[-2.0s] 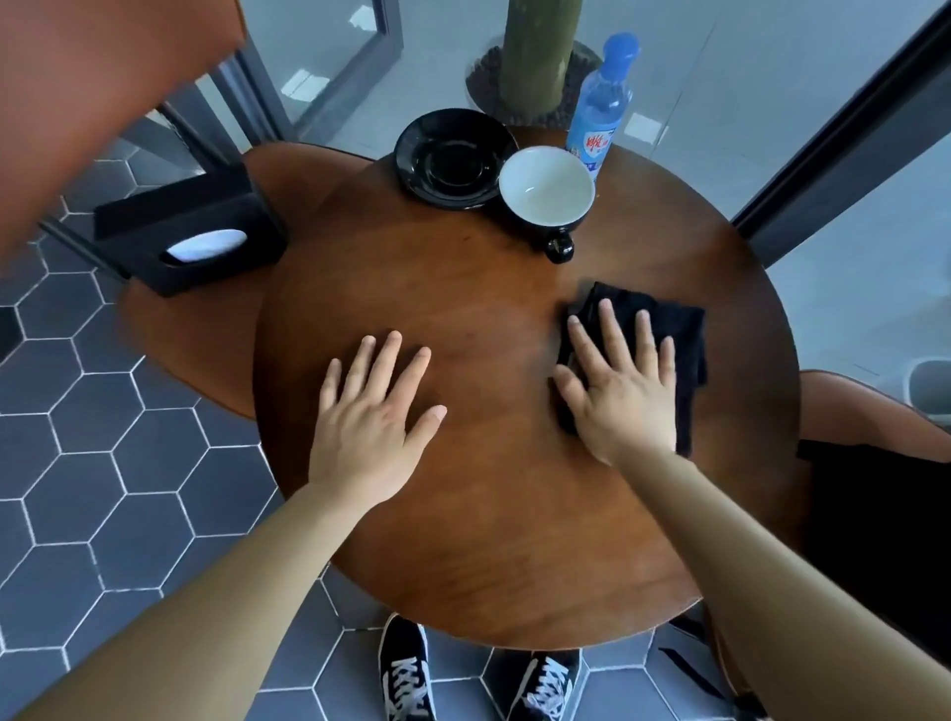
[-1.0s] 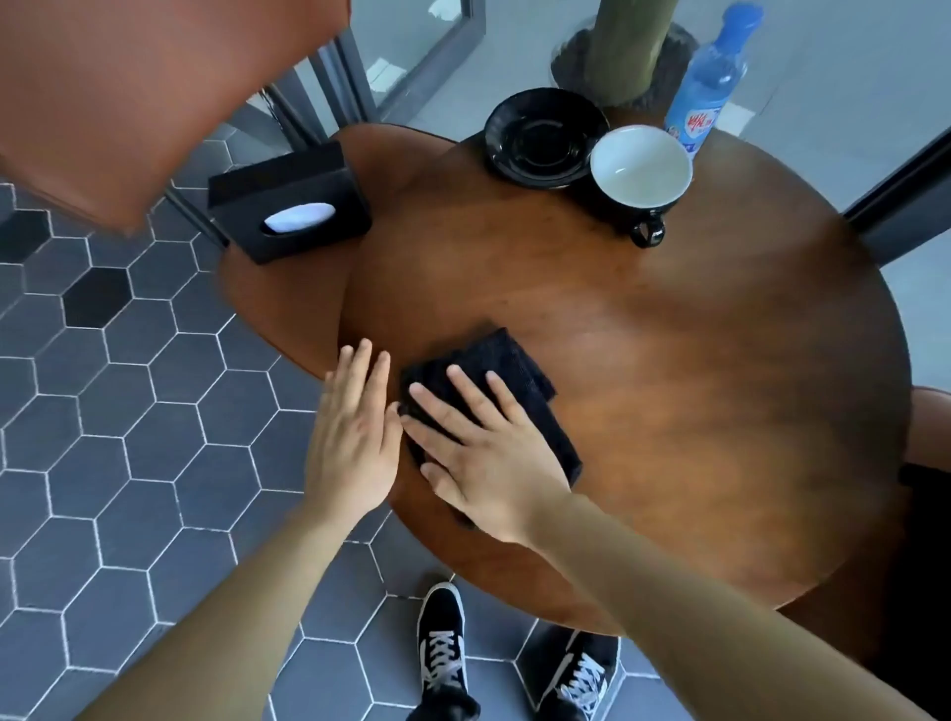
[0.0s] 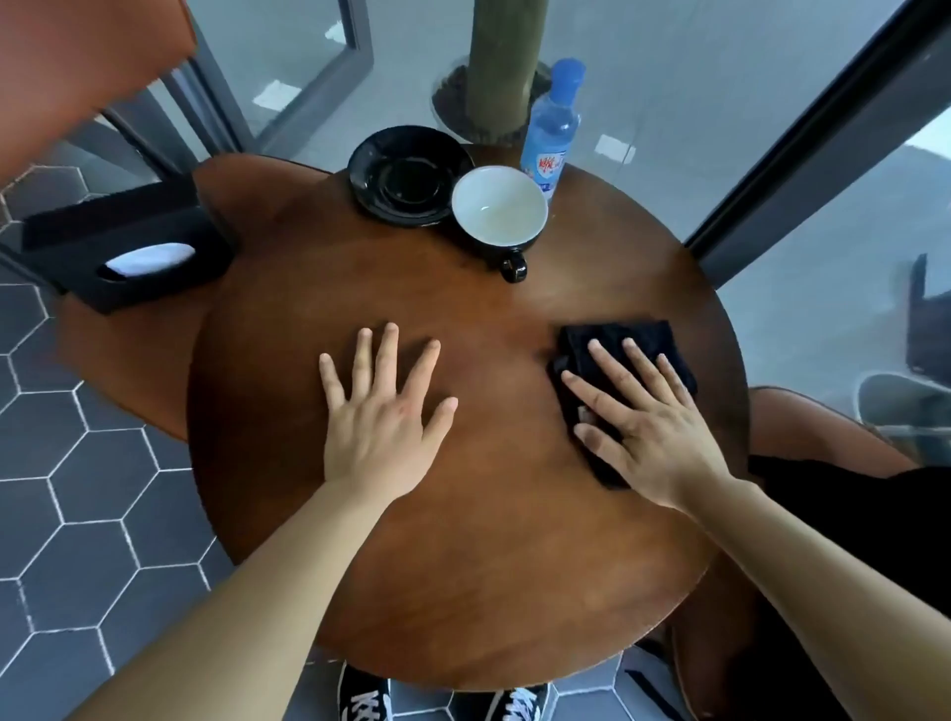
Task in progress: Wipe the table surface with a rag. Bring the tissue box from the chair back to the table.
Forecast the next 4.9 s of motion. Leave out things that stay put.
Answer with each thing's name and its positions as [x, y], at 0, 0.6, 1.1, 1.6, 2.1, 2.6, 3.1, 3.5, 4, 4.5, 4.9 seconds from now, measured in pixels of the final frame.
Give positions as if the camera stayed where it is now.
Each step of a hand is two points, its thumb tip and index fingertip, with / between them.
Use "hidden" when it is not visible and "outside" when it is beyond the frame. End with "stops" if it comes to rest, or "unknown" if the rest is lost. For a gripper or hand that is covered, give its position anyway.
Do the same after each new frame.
dark folded rag: [624, 389] [672, 337] [671, 338] [671, 343] [670, 356] [675, 367] stops
black tissue box: [134, 247] [134, 247] [134, 247] [134, 247] [134, 247] [134, 247] [134, 247] [134, 247] [134, 247] [134, 247] [155, 229]
left hand: [449, 398]/[429, 345] [446, 399]/[426, 344] [448, 396]/[423, 344] [577, 393]/[557, 334] [580, 396]/[555, 337] [538, 389]/[510, 314] [371, 392]/[324, 302] [160, 396]/[101, 303] [112, 304]/[57, 228] [97, 258]/[67, 179] [112, 250]/[113, 189]
right hand: [586, 423]/[574, 371] [626, 347]/[625, 304] [633, 350]/[628, 305] [637, 365]/[649, 308] [637, 381]/[648, 322] [587, 375]/[593, 316] [418, 385]/[421, 302] [206, 370]/[220, 282] [155, 273]/[157, 207] [161, 214]/[131, 145] [193, 220]/[160, 166]

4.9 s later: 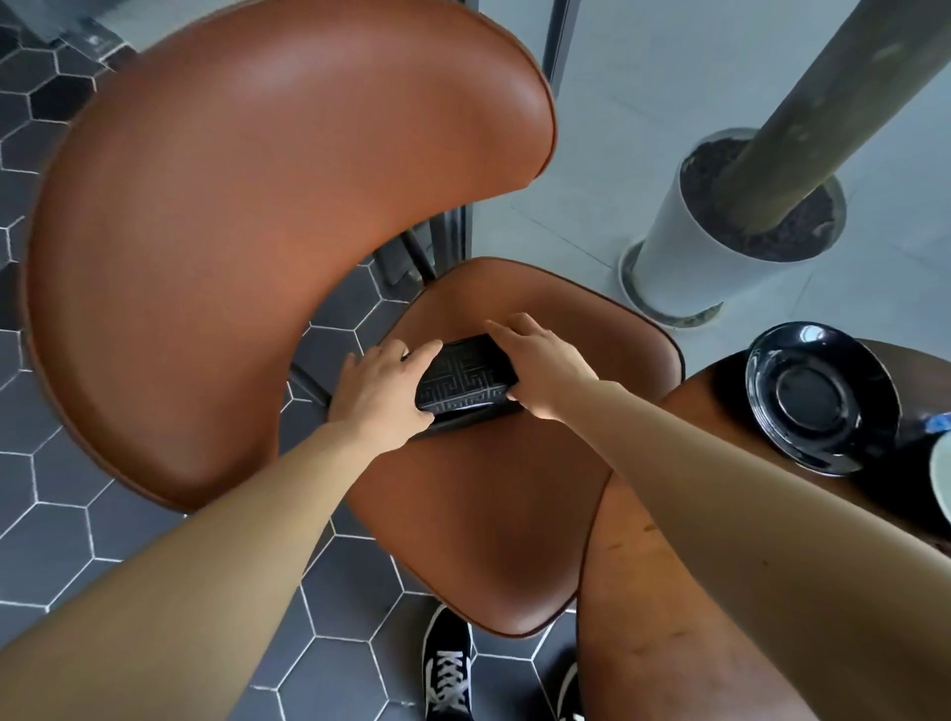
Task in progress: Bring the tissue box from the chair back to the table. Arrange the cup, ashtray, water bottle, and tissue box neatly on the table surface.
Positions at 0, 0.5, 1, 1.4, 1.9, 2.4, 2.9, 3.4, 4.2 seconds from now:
black tissue box: [465, 381] [490, 370] [796, 525] outside outside outside outside outside outside
left hand: [429, 408]/[433, 337] [429, 416]/[460, 325] [680, 554]/[796, 453] outside outside outside outside outside outside
right hand: [519, 386]/[487, 317] [575, 401]/[556, 305] [932, 645]/outside outside outside outside outside outside outside

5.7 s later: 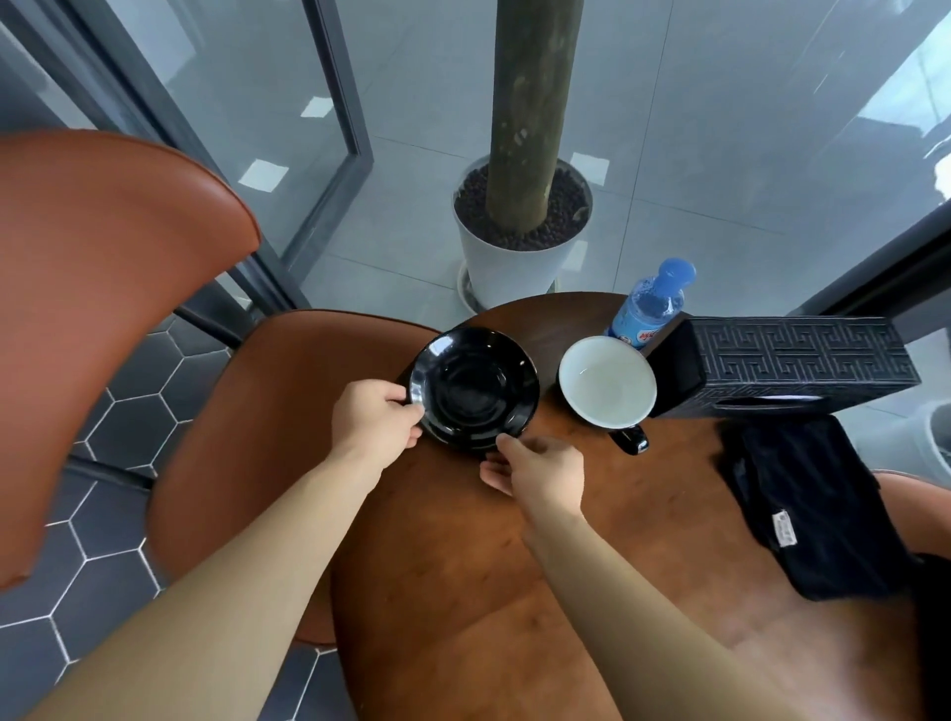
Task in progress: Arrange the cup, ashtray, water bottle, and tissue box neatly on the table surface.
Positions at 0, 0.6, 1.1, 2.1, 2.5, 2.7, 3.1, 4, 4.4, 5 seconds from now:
black saucer (ashtray): [473, 388] [441, 451] [429, 461] [424, 450] [417, 454] stops
black cup with white interior: [606, 385] [606, 385] [606, 385] [606, 385] [606, 385] [606, 385] [606, 385] [582, 402] [466, 430] [423, 435]
left hand: [416, 407]/[404, 391] [375, 467]/[369, 445] [362, 472]/[351, 446] [354, 458]/[352, 442] [358, 502]/[342, 467] [385, 574]/[375, 545] [437, 572]/[390, 538] stops
right hand: [503, 443]/[499, 451] [507, 457]/[503, 447] [492, 466]/[486, 458] [483, 465]/[483, 454] [511, 476]/[512, 463] [579, 488]/[575, 486] [628, 455]/[644, 439] [594, 449]/[603, 467] [496, 477]/[510, 491] [451, 480]/[461, 503]

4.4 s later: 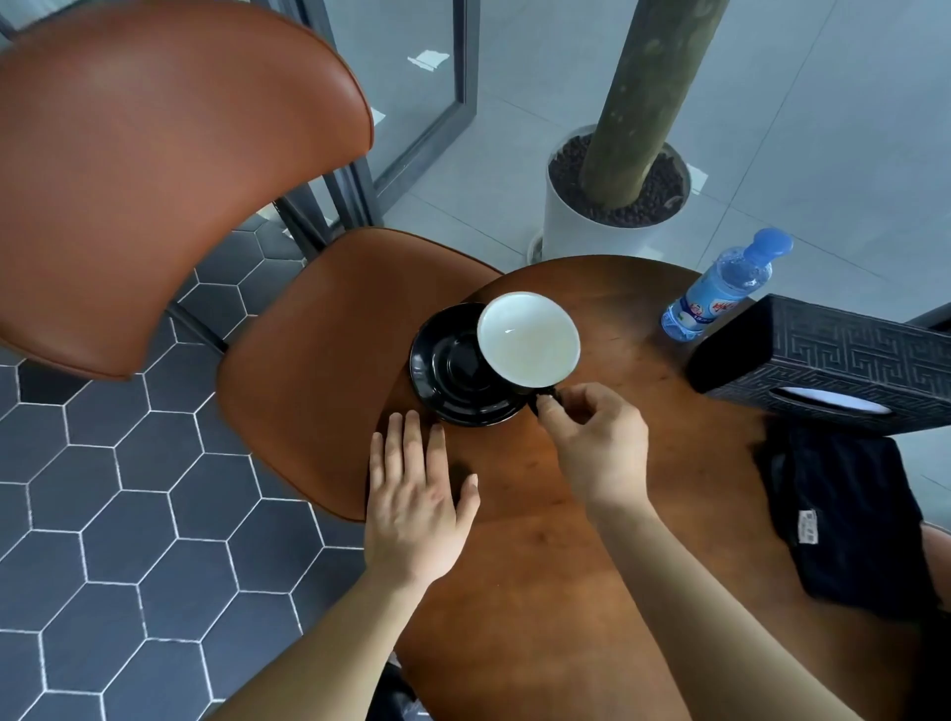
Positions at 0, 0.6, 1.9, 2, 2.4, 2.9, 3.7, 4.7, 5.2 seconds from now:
black cup with white interior: [528, 343] [488, 339] [474, 345] [474, 345] [474, 346] [474, 348] [476, 348] [485, 358] [485, 358]
left hand: [464, 471]/[428, 430] [464, 470]/[428, 429] [461, 471]/[429, 431] [462, 472]/[429, 432] [462, 470]/[429, 432] [461, 471]/[430, 433] [462, 472]/[429, 431] [461, 473]/[431, 436] [632, 470]/[626, 441]
right hand: [544, 394]/[553, 411] [502, 388]/[507, 406] [507, 392]/[522, 343] [496, 397]/[512, 298] [471, 398]/[487, 284] [466, 401]/[503, 292] [472, 396]/[509, 291] [610, 435]/[622, 404] [668, 480]/[696, 442]

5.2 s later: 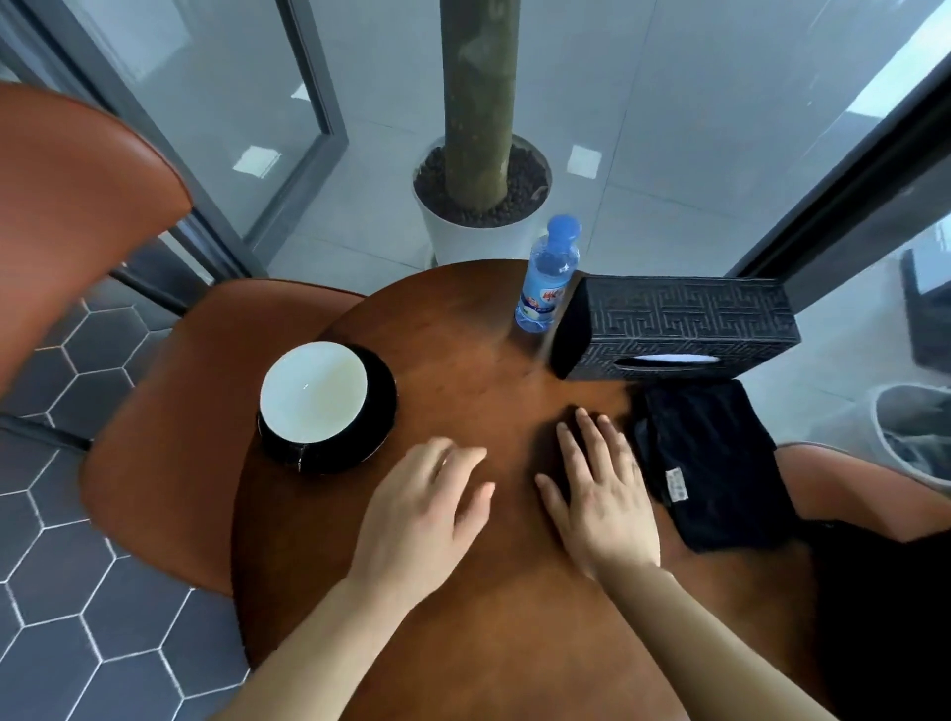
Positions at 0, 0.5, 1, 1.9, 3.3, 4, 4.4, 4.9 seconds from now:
black tissue box: [672, 329] [672, 329] [672, 329] [672, 329] [655, 328] [619, 305] [591, 339] [591, 334]
blue-capped water bottle: [547, 275] [547, 275] [500, 271] [477, 284] stops
left hand: [484, 481]/[477, 451] [549, 293]/[545, 205] [518, 275]/[499, 248] [495, 290]/[477, 261] [597, 354]/[564, 318] [561, 292]/[558, 286] [544, 336]/[513, 305] [545, 367]/[515, 338]
right hand: [543, 474]/[568, 428] [544, 476]/[566, 431] [545, 475]/[569, 431] [546, 475]/[568, 430] [743, 378]/[799, 346] [728, 323]/[741, 297] [689, 347]/[685, 325] [684, 339]/[682, 336]

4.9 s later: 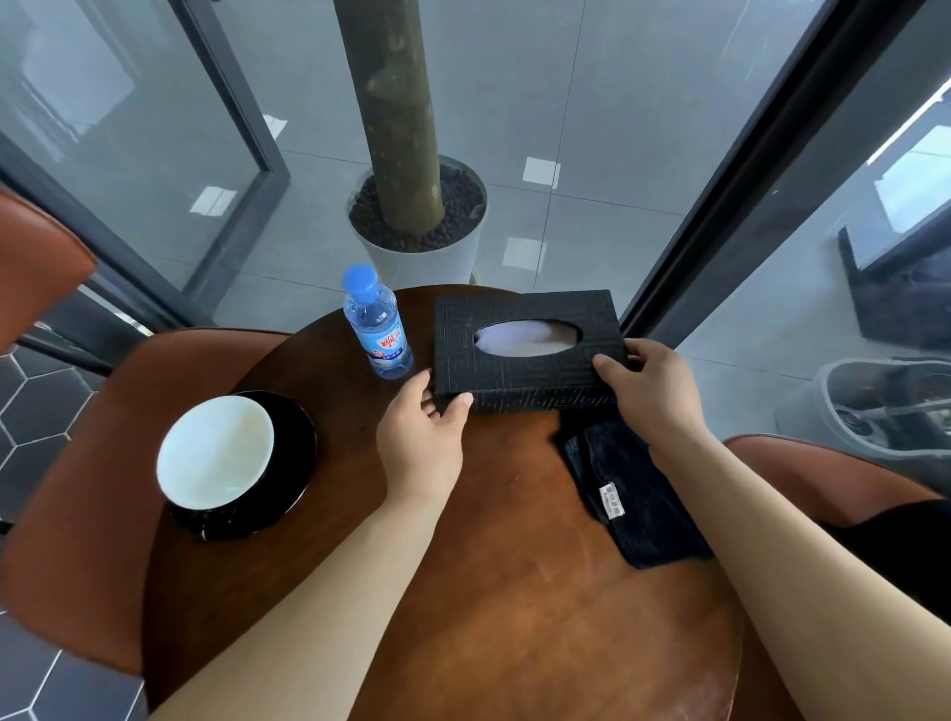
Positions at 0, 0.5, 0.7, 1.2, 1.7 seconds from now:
black tissue box: [528, 351] [514, 341] [509, 340] stops
left hand: [464, 395]/[434, 369] [447, 378]/[431, 368] [437, 372]/[417, 367] [430, 373]/[414, 369] [433, 379]/[410, 371]
right hand: [601, 351]/[602, 347] [585, 343]/[594, 333] [580, 340]/[591, 330] stops

